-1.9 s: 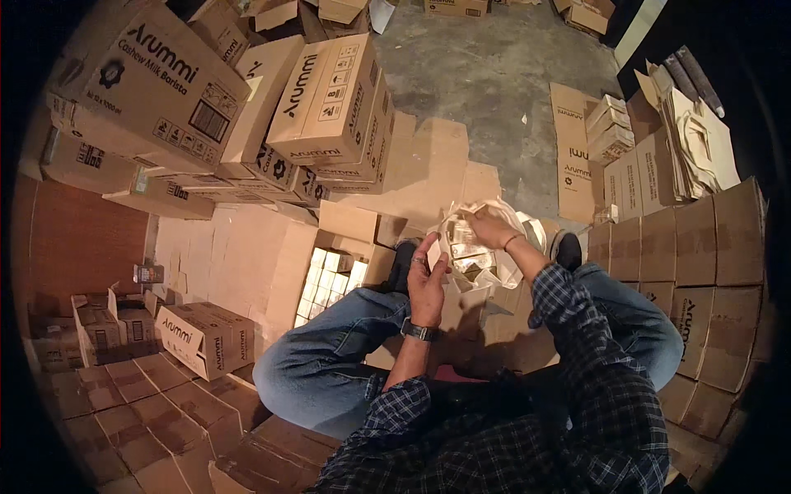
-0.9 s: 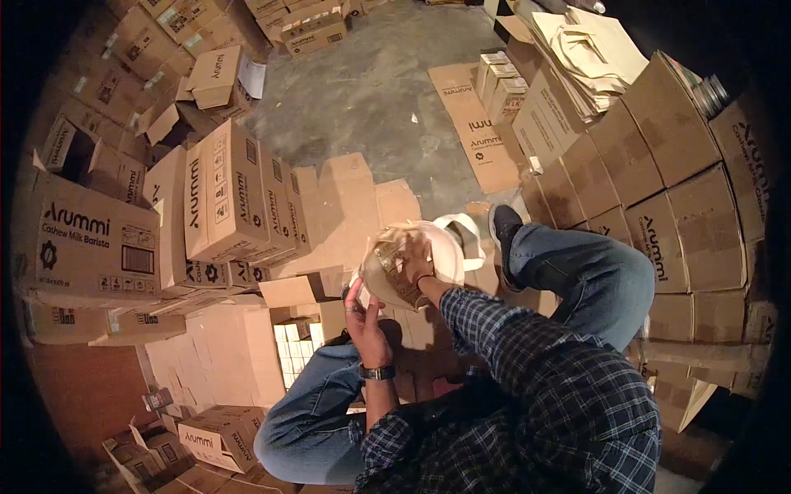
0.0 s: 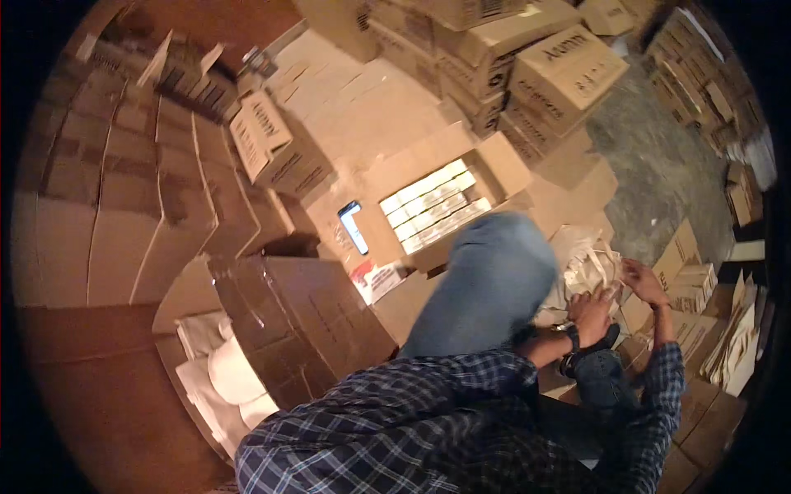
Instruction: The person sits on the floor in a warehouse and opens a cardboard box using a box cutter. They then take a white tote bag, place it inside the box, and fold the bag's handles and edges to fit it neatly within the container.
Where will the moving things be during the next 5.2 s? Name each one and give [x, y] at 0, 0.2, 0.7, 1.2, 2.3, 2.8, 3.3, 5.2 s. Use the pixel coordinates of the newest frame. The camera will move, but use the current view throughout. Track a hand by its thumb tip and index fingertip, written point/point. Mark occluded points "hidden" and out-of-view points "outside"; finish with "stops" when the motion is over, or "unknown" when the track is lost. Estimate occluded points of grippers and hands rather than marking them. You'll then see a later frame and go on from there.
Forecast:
cream canvas tote bag: [583, 266] [607, 266] [582, 278] [582, 278] [582, 278] [582, 278] [569, 269] [571, 264]
red and white flyer: [377, 279] [377, 279] [377, 279] [370, 273] [315, 94] [659, 250] [550, 261] [576, 267]
left hand: [604, 319]/[607, 289] [609, 327]/[611, 304] [408, 198]/[408, 234] [432, 303]/[427, 305] [325, 114]/[319, 105] [607, 281]/[622, 263] [564, 243]/[561, 242] [605, 199]/[602, 198]
right hand: [622, 278]/[626, 260] [659, 315]/[666, 293] [677, 333]/[686, 308] [668, 341]/[678, 316] [677, 300]/[674, 271] [670, 262]/[675, 253] [565, 270]/[567, 263] [606, 230]/[608, 226]

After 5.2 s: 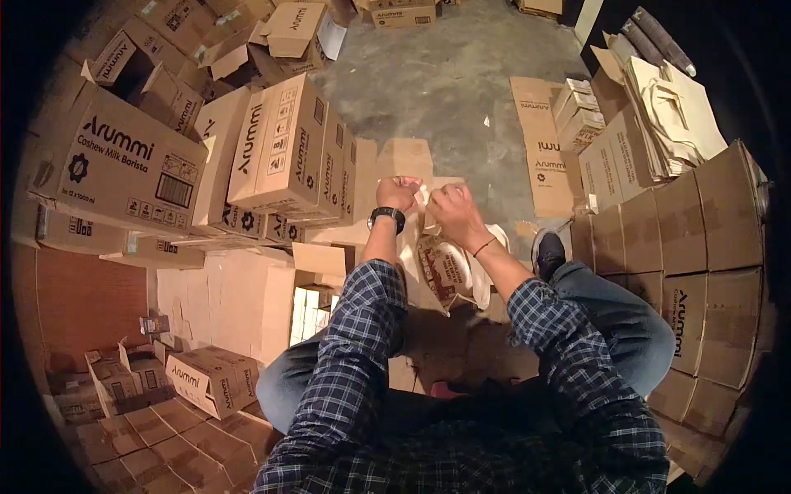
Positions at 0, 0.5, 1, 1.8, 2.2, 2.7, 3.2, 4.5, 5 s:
cream canvas tote bag: [445, 262] [444, 258] [449, 265] [446, 275] [453, 264] [457, 266] [463, 254] [457, 263] [471, 260]
left hand: [418, 182]/[417, 183] [415, 175]/[413, 173] [420, 171]/[413, 169] [432, 229]/[438, 223] [446, 252]/[452, 247] [472, 249]/[477, 252] [475, 270]/[448, 255] [448, 241]/[444, 216] [446, 273]/[440, 257]
right hand: [434, 213]/[434, 207] [448, 264]/[449, 257] [467, 325]/[468, 317] [442, 250]/[449, 227] [461, 243]/[465, 223] [487, 250]/[490, 227] [508, 243]/[520, 228] [468, 290]/[480, 275] [490, 274]/[507, 270]

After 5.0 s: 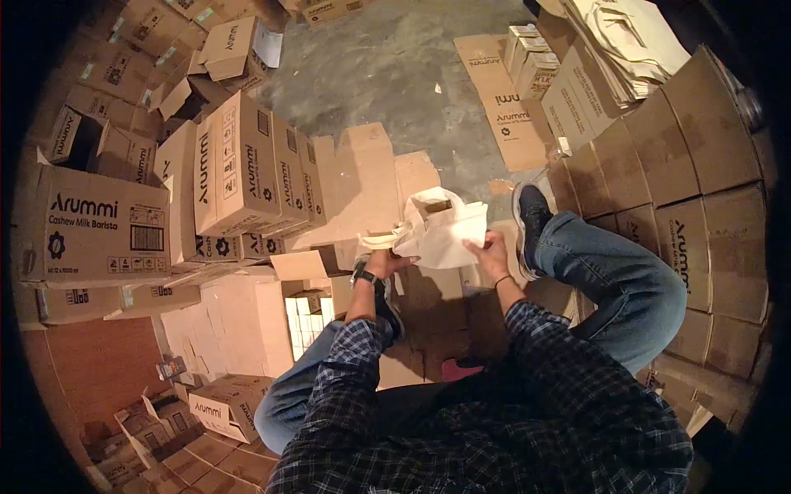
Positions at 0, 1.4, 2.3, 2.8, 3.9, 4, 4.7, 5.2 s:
cream canvas tote bag: [440, 235] [443, 230] [430, 236] [432, 245] [466, 202] [465, 210] [523, 207] [522, 190]
left hand: [417, 255]/[408, 241] [409, 219]/[397, 229] [410, 219]/[386, 229] [416, 231]/[408, 219] [438, 202]/[461, 204] [435, 207]/[457, 209] [510, 206]/[523, 223] [463, 208]/[463, 207]
right hand: [463, 244]/[480, 235] [477, 221]/[485, 219] [443, 237]/[439, 213] [444, 261]/[434, 224] [487, 205]/[479, 195] [499, 212]/[487, 205] [542, 238]/[534, 233] [534, 221]/[527, 213]

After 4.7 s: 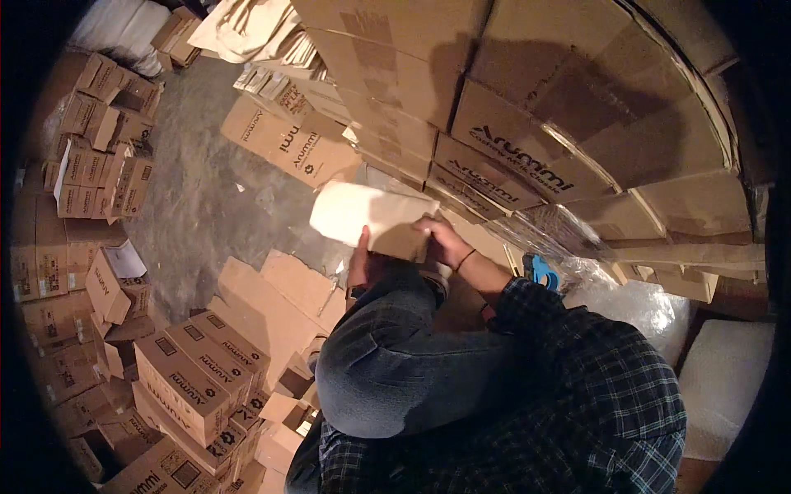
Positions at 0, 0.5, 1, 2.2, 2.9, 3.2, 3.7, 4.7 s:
cream canvas tote bag: [371, 220] [372, 191] [370, 183] [354, 183] [354, 203] stops
cream canvas tote bag: [241, 25] [241, 25] [241, 25] [241, 25] outside outside outside [207, 421]
left hand: [361, 229]/[390, 226] [338, 255]/[340, 249] [333, 292]/[333, 290] [335, 458]/[333, 454] [332, 388]/[315, 393] [331, 394]/[314, 396] [293, 434]/[279, 429] [184, 393]/[176, 382]
right hand: [416, 224]/[408, 222] [407, 204]/[398, 200] [404, 192]/[422, 192] [354, 187]/[338, 151] [235, 55]/[232, 42] outside outside [164, 331]/[154, 308]

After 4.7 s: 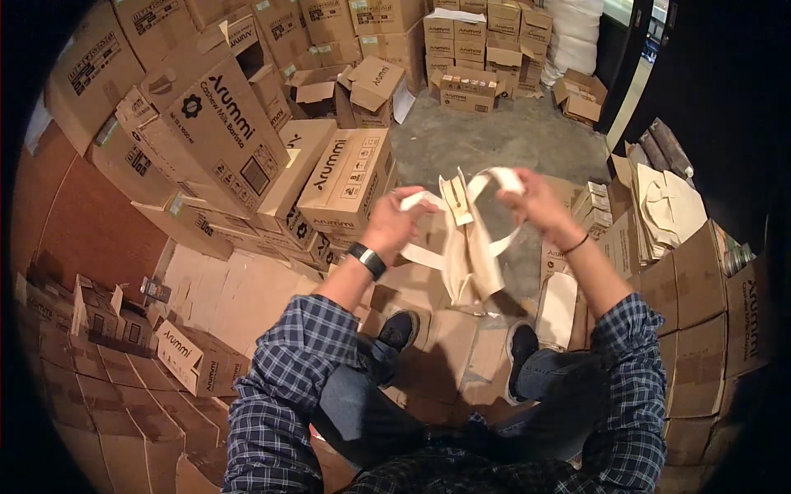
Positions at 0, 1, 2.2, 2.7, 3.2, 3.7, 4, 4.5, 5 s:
cream canvas tote bag: [467, 245] [452, 274] [448, 317] [462, 316] [454, 312] [454, 315] [467, 308] [454, 311] [460, 297]
pair of small milk cartons: hidden hidden hidden hidden hidden hidden hidden [331, 309] [407, 322]
left hand: [426, 205]/[423, 193] [521, 320]/[528, 291] [418, 291]/[420, 282] [447, 291]/[440, 280] [427, 276]/[422, 263] [410, 280]/[422, 271] [421, 283]/[435, 271] [404, 287]/[415, 280] [412, 282]/[422, 272]
right hand: [499, 195]/[501, 180] [458, 317]/[460, 307] [437, 329]/[439, 315] [429, 320]/[430, 313] [483, 249]/[483, 247] [350, 328]/[339, 320] [339, 312]/[331, 298] [328, 317]/[325, 310] [426, 342]/[394, 299]

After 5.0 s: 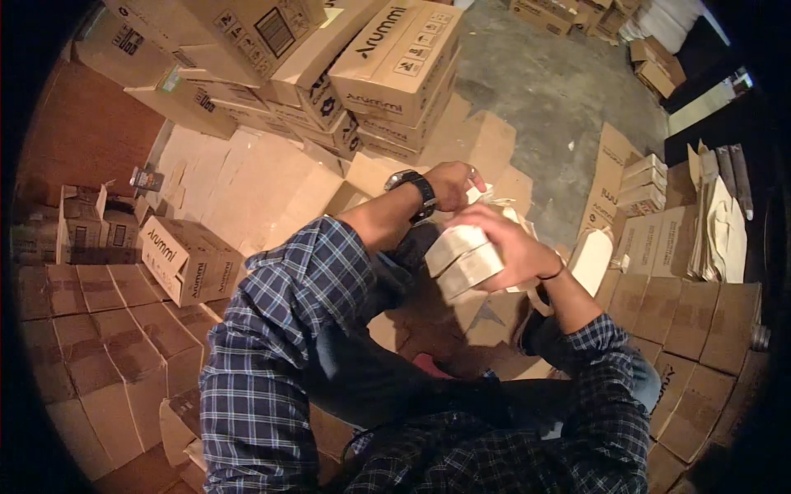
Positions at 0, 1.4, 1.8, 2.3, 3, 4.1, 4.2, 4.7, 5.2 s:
cream canvas tote bag: [507, 228] [492, 259] [502, 239] stops
pair of small milk cartons: [463, 259] [491, 263] [480, 258] [478, 259] [485, 256] stops
left hand: [464, 199]/[477, 190] [457, 198]/[474, 191] [453, 208]/[471, 200] [449, 205]/[467, 197] [446, 206]/[465, 200] [448, 206]/[468, 201] [440, 207]/[460, 202] stops
right hand: [477, 287]/[451, 224] [484, 258]/[483, 255] [488, 221]/[493, 223] [479, 255]/[485, 250] [360, 262]/[361, 255] [354, 233]/[357, 211] [347, 230]/[352, 211] [344, 246]/[341, 240] [352, 248]/[347, 235]

